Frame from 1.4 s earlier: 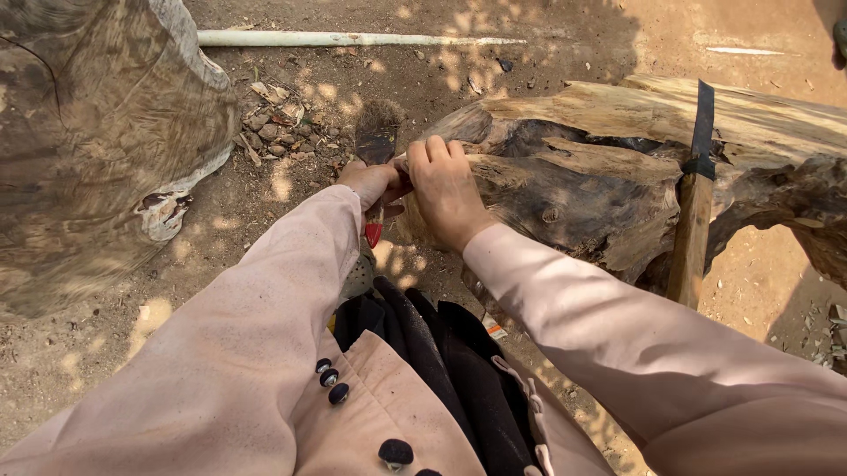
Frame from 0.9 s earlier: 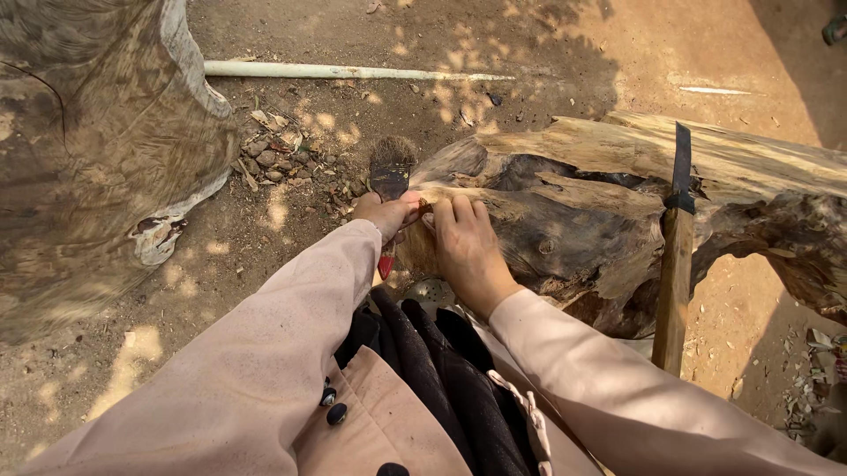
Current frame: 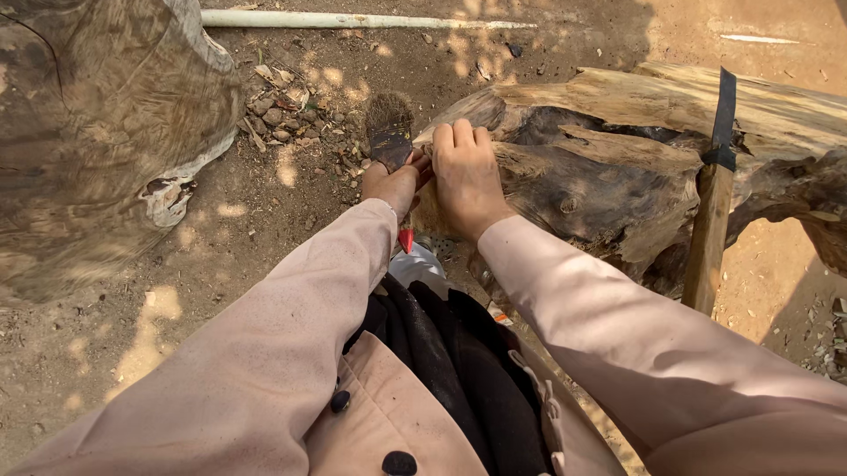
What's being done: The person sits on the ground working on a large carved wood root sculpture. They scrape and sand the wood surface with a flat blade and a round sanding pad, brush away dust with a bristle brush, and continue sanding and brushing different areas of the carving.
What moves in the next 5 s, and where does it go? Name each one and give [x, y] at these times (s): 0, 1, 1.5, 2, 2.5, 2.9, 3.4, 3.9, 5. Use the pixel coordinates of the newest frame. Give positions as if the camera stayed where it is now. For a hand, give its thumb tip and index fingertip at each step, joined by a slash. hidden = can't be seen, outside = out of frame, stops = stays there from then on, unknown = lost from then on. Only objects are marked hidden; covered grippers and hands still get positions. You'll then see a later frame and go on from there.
bristle brush with red-tipped handle: [390, 153] [390, 150] [383, 146] [475, 86] [371, 72] [362, 103] [332, 115] [339, 131] [364, 121]
round maroon sanding pad: [425, 161] [487, 134] [550, 154] [539, 129] [432, 114] [419, 134] [392, 126] [403, 125] [422, 114]
flat blade with long wooden handle: [717, 176] [717, 176] [717, 176] [717, 176] [683, 185] [688, 184] [691, 141] [648, 139] [647, 155]
left hand: [421, 162]/[422, 159] [417, 161]/[417, 151] [412, 155]/[409, 150] [504, 103]/[494, 104] [402, 93]/[403, 93] [394, 112]/[392, 114] [364, 114]/[357, 116] [402, 87]/[393, 98] [393, 110]/[381, 118]
right hand: [455, 171]/[450, 158] [488, 149]/[500, 146] [543, 158]/[554, 154] [586, 96]/[583, 100] [695, 175]/[704, 169] [701, 181]/[702, 188] [697, 147]/[668, 135] [649, 156]/[609, 132] [648, 188]/[602, 155]

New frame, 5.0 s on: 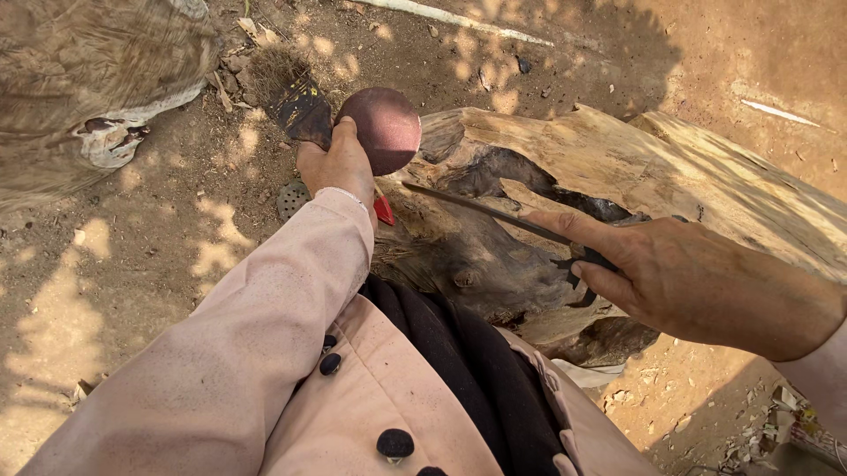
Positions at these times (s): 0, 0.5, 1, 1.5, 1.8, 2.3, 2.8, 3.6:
flat blade with long wooden handle: [582, 251] [573, 269] [583, 263] [555, 281] [570, 242] [598, 193] [587, 197] [581, 222]
right hand: [578, 284]/[548, 229] [576, 293]/[550, 248] [581, 288]/[556, 244] [552, 285]/[534, 236] [563, 256]/[538, 222] [590, 226]/[564, 193] [577, 236]/[549, 198] [572, 249]/[544, 212]

